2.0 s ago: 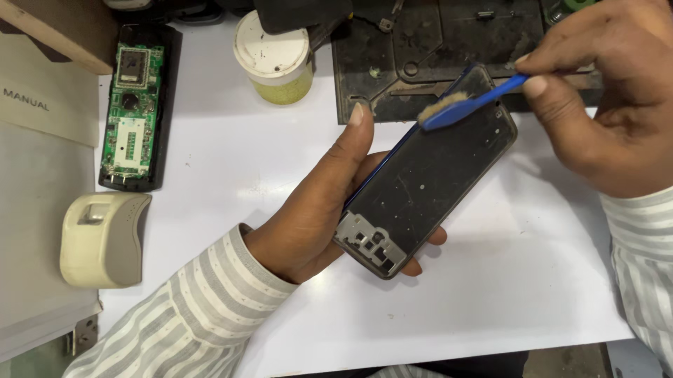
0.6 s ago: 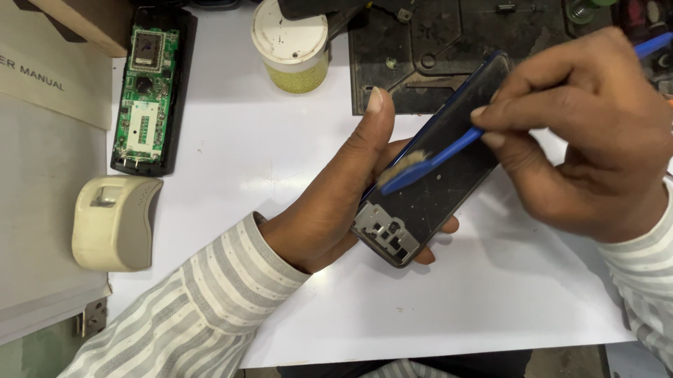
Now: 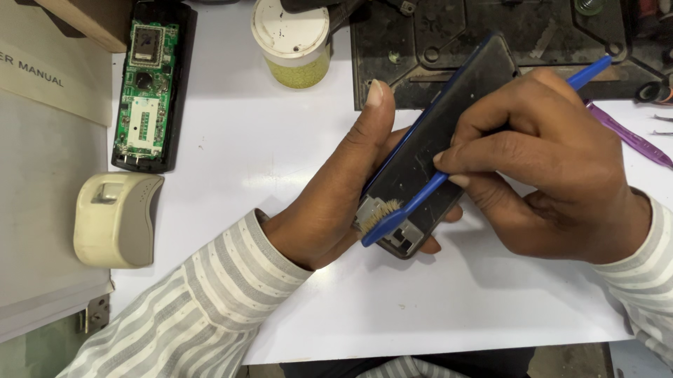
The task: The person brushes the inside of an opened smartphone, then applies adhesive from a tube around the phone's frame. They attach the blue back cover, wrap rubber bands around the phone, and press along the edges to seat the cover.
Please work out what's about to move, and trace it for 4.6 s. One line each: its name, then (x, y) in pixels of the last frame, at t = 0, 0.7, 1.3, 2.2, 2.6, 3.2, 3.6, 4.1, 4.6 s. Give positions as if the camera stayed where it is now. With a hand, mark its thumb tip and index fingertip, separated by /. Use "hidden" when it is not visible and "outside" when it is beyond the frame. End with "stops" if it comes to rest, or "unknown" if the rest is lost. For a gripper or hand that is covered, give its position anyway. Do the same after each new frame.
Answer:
opened smartphone: (433, 145) (436, 133) (418, 110) (424, 117) (418, 115) (419, 108) (424, 115) (426, 123) (432, 123)
blue toothbrush: (478, 152) (471, 151) (498, 149) (570, 65) (549, 96) (537, 113) (568, 65) (602, 17) (569, 23)
left hand: (372, 80)/(470, 159) (389, 110)/(456, 154) (391, 114)/(434, 116) (388, 112)/(436, 117) (377, 102)/(429, 109) (374, 101)/(423, 113) (384, 109)/(435, 111) (402, 138)/(443, 125) (405, 170)/(435, 128)
right hand: (457, 174)/(452, 164) (448, 168)/(446, 161) (478, 172)/(469, 162) (567, 67)/(567, 63) (532, 109)/(533, 105) (515, 139)/(506, 127) (564, 62)/(571, 61) (609, 46)/(606, 42) (571, 31)/(574, 34)

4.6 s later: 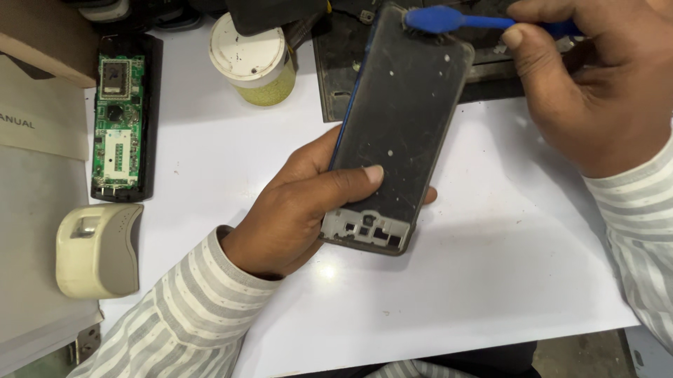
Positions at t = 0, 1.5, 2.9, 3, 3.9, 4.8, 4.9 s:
opened smartphone: (395, 131) (402, 111) (415, 125) (416, 123) (405, 117) (386, 115) (387, 115)
blue toothbrush: (515, 23) outside (554, 26) stops
left hand: (370, 180)/(402, 134) (369, 173)/(402, 111) (363, 160)/(374, 118) (366, 159)/(375, 115) (364, 163)/(369, 120) (363, 164)/(360, 111) (364, 165)/(361, 110)
right hand: (524, 28)/(527, 30) (579, 24)/(578, 17) (460, 114)/(424, 134) (453, 120)/(425, 134) (426, 180)/(422, 86) (430, 194)/(437, 52) (429, 188)/(430, 56)

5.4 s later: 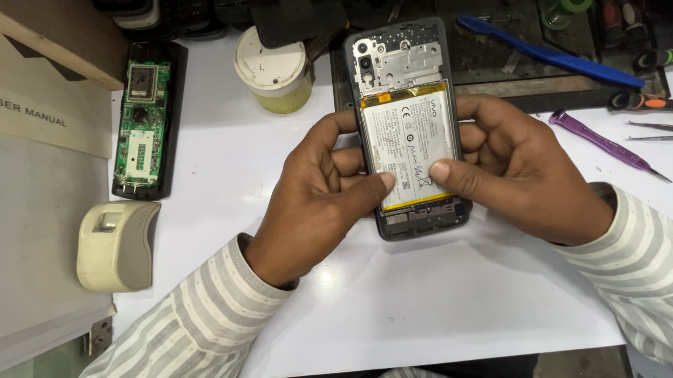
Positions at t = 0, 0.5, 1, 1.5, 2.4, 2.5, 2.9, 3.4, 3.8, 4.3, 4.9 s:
opened smartphone: (409, 130) (408, 131) (398, 152) (397, 167) (397, 174) (398, 175) (398, 171) (394, 162) (374, 166) (365, 163) (356, 152)
blue phone back cover: (299, 20) (299, 20) (299, 20) (299, 20) (299, 20) (299, 20) outside (449, 46) (408, 147) (408, 148) (404, 135)
left hand: (385, 178)/(378, 118) (383, 178)/(383, 129) (370, 157)/(381, 150) (368, 156)/(383, 140) (368, 164)/(378, 142) (366, 166)/(372, 137) (366, 164)/(371, 135) (364, 160)/(370, 134) (361, 151)/(373, 132) (374, 160)/(369, 133) (368, 156)/(360, 128)
right hand: (440, 170)/(425, 116) (440, 171)/(431, 125) (438, 162)/(426, 153) (444, 152)/(423, 159) (407, 36)/(413, 9) (377, 20)/(387, 3) outside (530, 52)/(529, 44) (434, 227)/(442, 194) (408, 258)/(413, 217) (400, 203)/(428, 119)

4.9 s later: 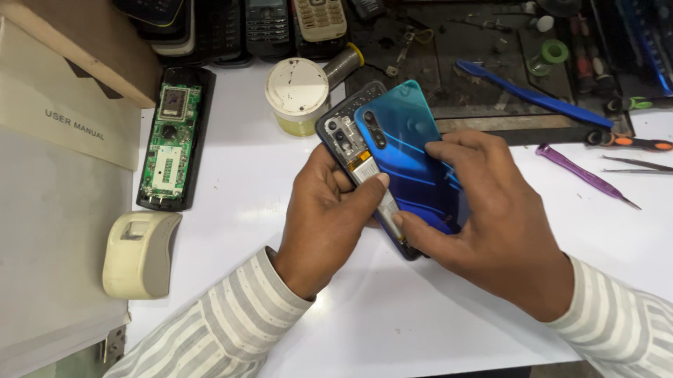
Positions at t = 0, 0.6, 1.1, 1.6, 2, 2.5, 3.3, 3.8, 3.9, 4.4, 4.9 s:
opened smartphone: (368, 173) (379, 184) (386, 181) (389, 181) (399, 179) (427, 217) (461, 203) stops
blue phone back cover: (414, 160) (406, 163) (404, 168) (403, 167) (392, 172) (403, 209) (462, 166) (462, 166) (462, 166) (471, 159) (484, 160)
blue adhesive tube: hidden hidden hidden hidden hidden hidden outside outside outside outside (621, 208)
small white tube cap: hidden hidden hidden hidden hidden hidden hidden hidden hidden (568, 178) (513, 211)
left hand: (380, 177)/(372, 152) (375, 196)/(389, 162) (390, 185)/(392, 153) (390, 185)/(390, 153) (382, 183)/(375, 148) (368, 180)/(350, 165) (374, 186)/(361, 150) (395, 263)/(408, 147) (394, 259)/(406, 148) (417, 266)/(430, 153) (437, 179)/(481, 96)
right hand: (408, 220)/(435, 147) (408, 223)/(432, 144) (403, 229)/(426, 150) (405, 218)/(430, 146) (407, 240)/(428, 148) (433, 261)/(430, 184) outside outside outside outside (641, 202)/(607, 207)

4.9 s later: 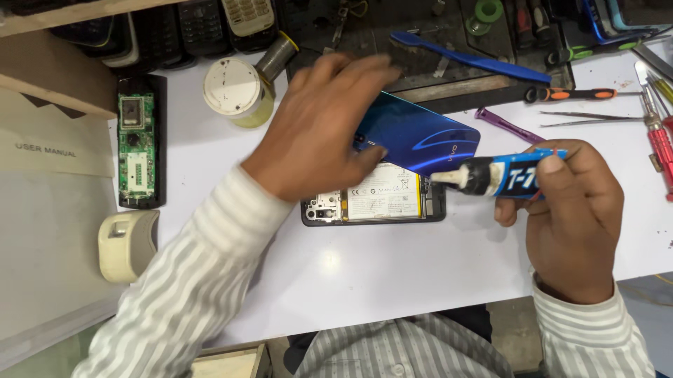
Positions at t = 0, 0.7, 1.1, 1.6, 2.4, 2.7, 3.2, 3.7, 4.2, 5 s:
blue phone back cover: (412, 134) (395, 103) stops
blue adhesive tube: (512, 175) (514, 171) (501, 194) (489, 226) (529, 196) (517, 197) (493, 203) (494, 218) (504, 207) (433, 123)
small white tube cap: (447, 177) (452, 165) (446, 192) (424, 186) (382, 175) (349, 170) (380, 205) hidden hidden hidden
left hand: (372, 157)/(393, 78) (377, 68)/(394, 28) (435, 199)/(425, 187) (432, 202)/(422, 216) (374, 153)/(375, 188) (347, 135)/(356, 165) (415, 200)/(413, 204) (380, 164)/(370, 192) (396, 165)/(387, 189) (349, 186)/(322, 134)
right hand: (552, 161)/(527, 168) (555, 162)/(532, 166) (545, 189)/(527, 192) (511, 230)/(507, 219) (545, 212)/(520, 198) (543, 207)/(509, 203) (507, 219)/(497, 202) (493, 230)/(495, 222) (513, 220)/(505, 213) (450, 127)/(448, 111)

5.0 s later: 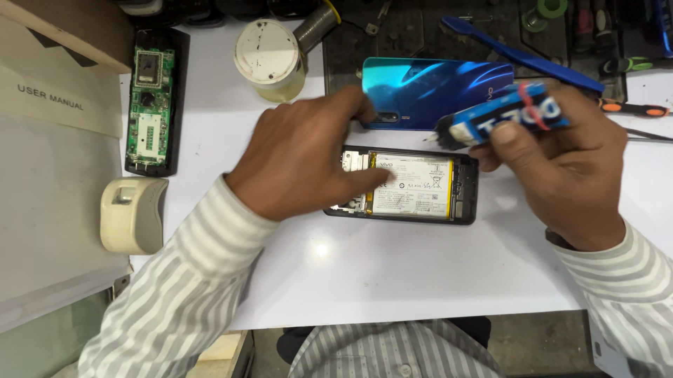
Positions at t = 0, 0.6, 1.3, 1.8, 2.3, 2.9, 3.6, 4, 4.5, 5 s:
blue adhesive tube: (500, 118) (438, 122) (436, 125) (435, 126) (437, 128) (449, 130) (450, 132) (449, 132) (465, 134) (459, 135)
left hand: (378, 177)/(357, 117) (339, 228)/(338, 143) stops
right hand: (504, 126)/(501, 108) (435, 133)/(438, 121) (430, 134)/(441, 129) (428, 136)/(441, 131) (431, 137)/(445, 132) (445, 139)/(458, 132) (442, 148)/(460, 131) (438, 148)/(456, 132) (453, 148)/(476, 135) (449, 150)/(470, 134)

